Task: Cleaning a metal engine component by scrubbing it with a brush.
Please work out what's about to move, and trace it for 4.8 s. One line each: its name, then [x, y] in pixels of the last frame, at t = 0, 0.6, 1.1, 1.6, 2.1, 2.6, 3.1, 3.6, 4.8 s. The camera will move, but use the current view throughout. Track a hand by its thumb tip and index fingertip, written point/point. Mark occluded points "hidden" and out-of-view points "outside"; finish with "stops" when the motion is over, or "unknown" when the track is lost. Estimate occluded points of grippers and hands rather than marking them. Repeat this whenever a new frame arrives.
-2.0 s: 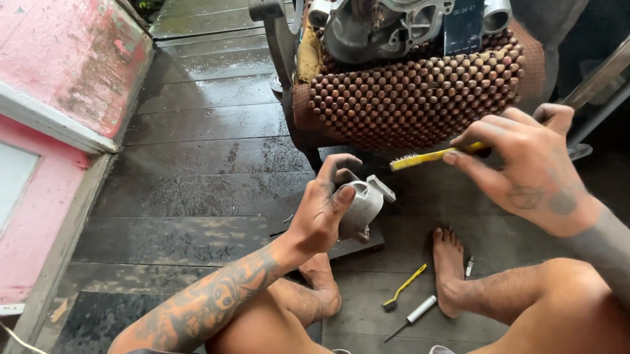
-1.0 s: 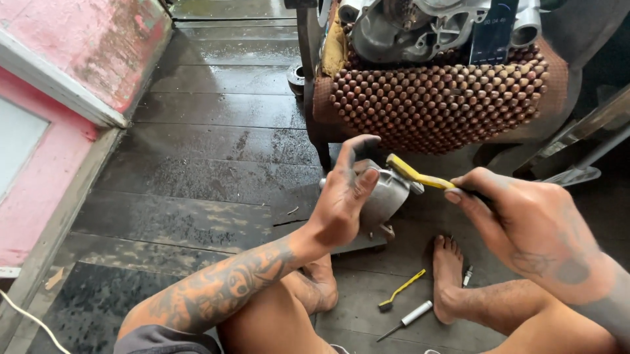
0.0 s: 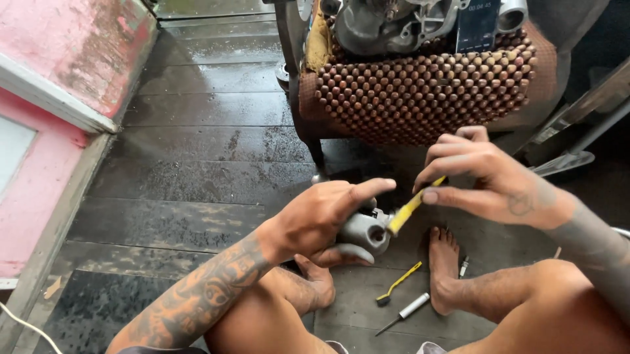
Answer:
silver metal engine component: [361, 230] [364, 233] [366, 246] [377, 260] [372, 256] [363, 245] [350, 224] [371, 227] [390, 195]
large yellow-handled brush: [421, 195] [420, 185] [416, 206] [415, 214] [416, 215] [419, 190] [402, 202] [394, 176] [430, 149]
left hand: [372, 261]/[388, 181] [374, 265]/[383, 192] [370, 293]/[383, 220] [375, 297]/[395, 236] [367, 244]/[391, 228] [364, 275]/[373, 215] [370, 258]/[348, 187] [379, 270]/[365, 230] [388, 235]/[384, 165]
right hand: [426, 198]/[420, 191] [423, 184]/[428, 177] [424, 202]/[425, 196] [419, 212]/[423, 208] [422, 207]/[425, 203] [421, 188]/[421, 189] [415, 212]/[408, 212] [391, 203]/[377, 186] [437, 147]/[421, 149]

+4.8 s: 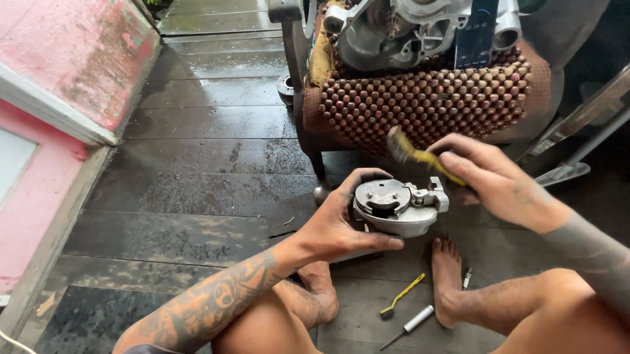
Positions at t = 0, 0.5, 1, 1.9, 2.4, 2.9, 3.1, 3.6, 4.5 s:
silver metal engine component: [397, 206] [371, 197] [365, 198] [364, 191] [362, 191] [370, 203] [373, 217] [369, 224] [353, 245]
large yellow-handled brush: [433, 161] [440, 186] [436, 192] [434, 186] [432, 180] [442, 181] [459, 171] [440, 204] [452, 245]
left hand: [396, 247]/[389, 177] [380, 215]/[370, 176] [375, 214]/[365, 179] [380, 205]/[362, 167] [380, 212]/[355, 164] [386, 228]/[366, 175] [385, 246]/[375, 192] [375, 248]/[375, 204] [361, 271]/[370, 221]
right hand: [440, 159]/[424, 162] [457, 193]/[428, 174] [447, 202]/[425, 188] [450, 198]/[431, 179] [464, 185]/[436, 170] [472, 188]/[440, 177] [475, 184]/[456, 174] [457, 203]/[439, 198] [453, 257]/[437, 243]

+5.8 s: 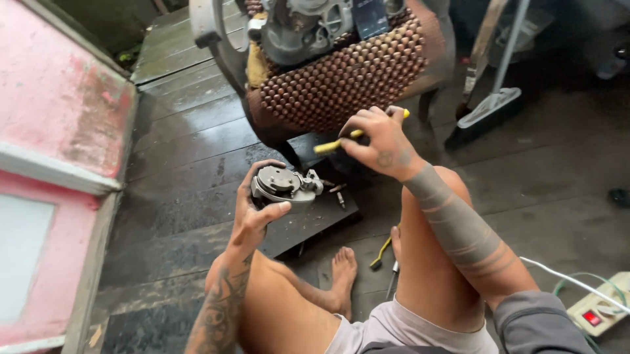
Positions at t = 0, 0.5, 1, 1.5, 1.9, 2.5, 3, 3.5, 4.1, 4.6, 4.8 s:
silver metal engine component: [282, 189] [300, 144] [307, 136] [341, 118] [347, 133] [344, 159] [339, 160] [326, 160] [327, 167] [345, 176] [336, 168]
large yellow-handled brush: [354, 135] [403, 114] [375, 78] [371, 100] [371, 130] [370, 157] [369, 164] [358, 163] [355, 163] [357, 158] [371, 144]
left hand: [287, 205]/[282, 164] [276, 142]/[292, 132] [286, 131]/[313, 124] [334, 116]/[339, 111] [342, 125]/[343, 123] [338, 143]/[336, 147] [328, 139]/[332, 148] [323, 140]/[325, 149] [316, 147]/[323, 159] [334, 152]/[344, 159] [324, 149]/[339, 154]
right hand: [337, 146]/[344, 140] [393, 120]/[397, 115] [378, 79]/[371, 74] [368, 92]/[379, 106] [363, 123]/[380, 131] [364, 153]/[380, 157] [368, 154]/[382, 159] [355, 160]/[372, 159] [348, 161]/[367, 162] [349, 151]/[362, 161] [362, 142]/[375, 154]

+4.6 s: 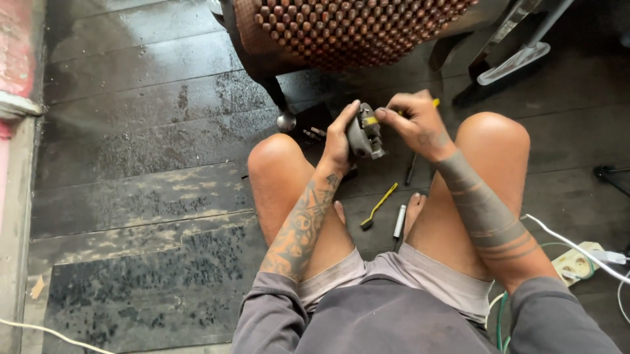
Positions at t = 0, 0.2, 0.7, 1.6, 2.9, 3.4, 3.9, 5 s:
large yellow-handled brush: [386, 116] [406, 99] [407, 105] [396, 122] [387, 118] [402, 108] [408, 102] [392, 112]
left hand: [355, 102]/[364, 113] [347, 99]/[363, 106] [365, 106]/[383, 109] [351, 105]/[372, 106] [339, 103]/[360, 105] [339, 97]/[368, 114] [341, 97]/[373, 122] [331, 94]/[358, 116]
right hand: [379, 105]/[391, 120] [396, 96]/[408, 113] [391, 106]/[406, 117] [384, 115]/[398, 125] [374, 116]/[387, 119] [375, 113]/[392, 108] [382, 106]/[397, 104] [373, 115]/[387, 113]

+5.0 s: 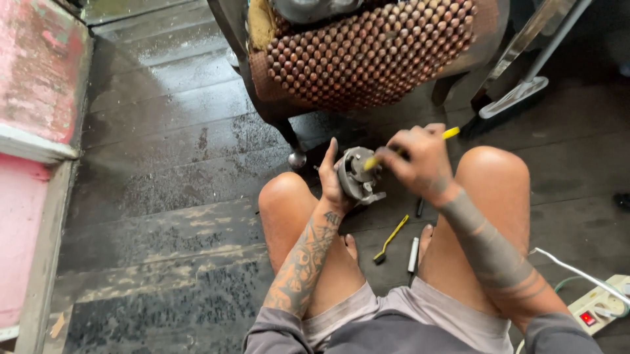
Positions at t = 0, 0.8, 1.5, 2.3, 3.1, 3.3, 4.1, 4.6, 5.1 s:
silver metal engine component: [357, 176] [366, 178] [373, 171] [370, 216] [364, 215] [358, 215] [350, 197] [348, 197] [351, 205]
large yellow-handled brush: [392, 154] [395, 158] [394, 148] [412, 170] [396, 184] [387, 182] [378, 166] [375, 187] [379, 170]
left hand: [334, 140]/[361, 159] [350, 146]/[374, 159] [358, 152]/[374, 159] [351, 185]/[370, 185] [346, 187]/[361, 186] [340, 186]/[354, 184] [334, 166]/[352, 163] [333, 167]/[348, 167] [332, 170]/[351, 176]
right hand: [374, 158]/[388, 155] [380, 159]/[391, 157] [380, 150]/[389, 154] [384, 182]/[400, 180] [377, 184]/[392, 178] [368, 182]/[385, 176] [366, 173]/[383, 167] stops

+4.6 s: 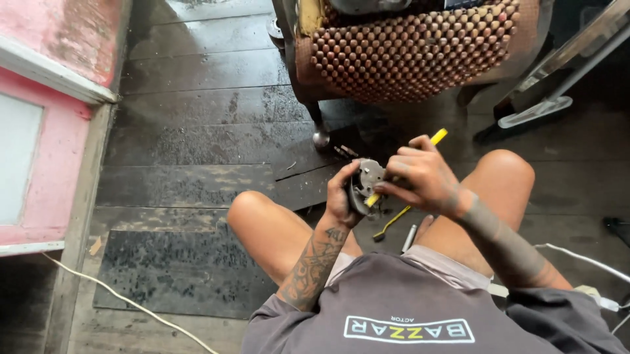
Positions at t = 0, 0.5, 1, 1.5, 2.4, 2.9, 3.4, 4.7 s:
silver metal engine component: [365, 186] [367, 194] [364, 195] [367, 206] [370, 206] [361, 197] [360, 196] [400, 152]
large yellow-handled brush: [390, 183] [396, 171] [394, 180] [379, 189] [378, 171] [377, 170] [399, 157] [456, 126]
left hand: [358, 159]/[370, 161] [357, 162]/[371, 170] [357, 166]/[373, 175] [355, 169]/[376, 181] [358, 168]/[385, 175] [348, 161]/[371, 174] [349, 163]/[375, 180] [392, 114]/[412, 132]
right hand: [383, 170]/[400, 170] [384, 171]/[401, 168] [376, 186]/[397, 181] [373, 178]/[392, 178] [365, 168]/[383, 167] [369, 162]/[388, 162] [382, 157]/[403, 159] [432, 127]/[452, 132]

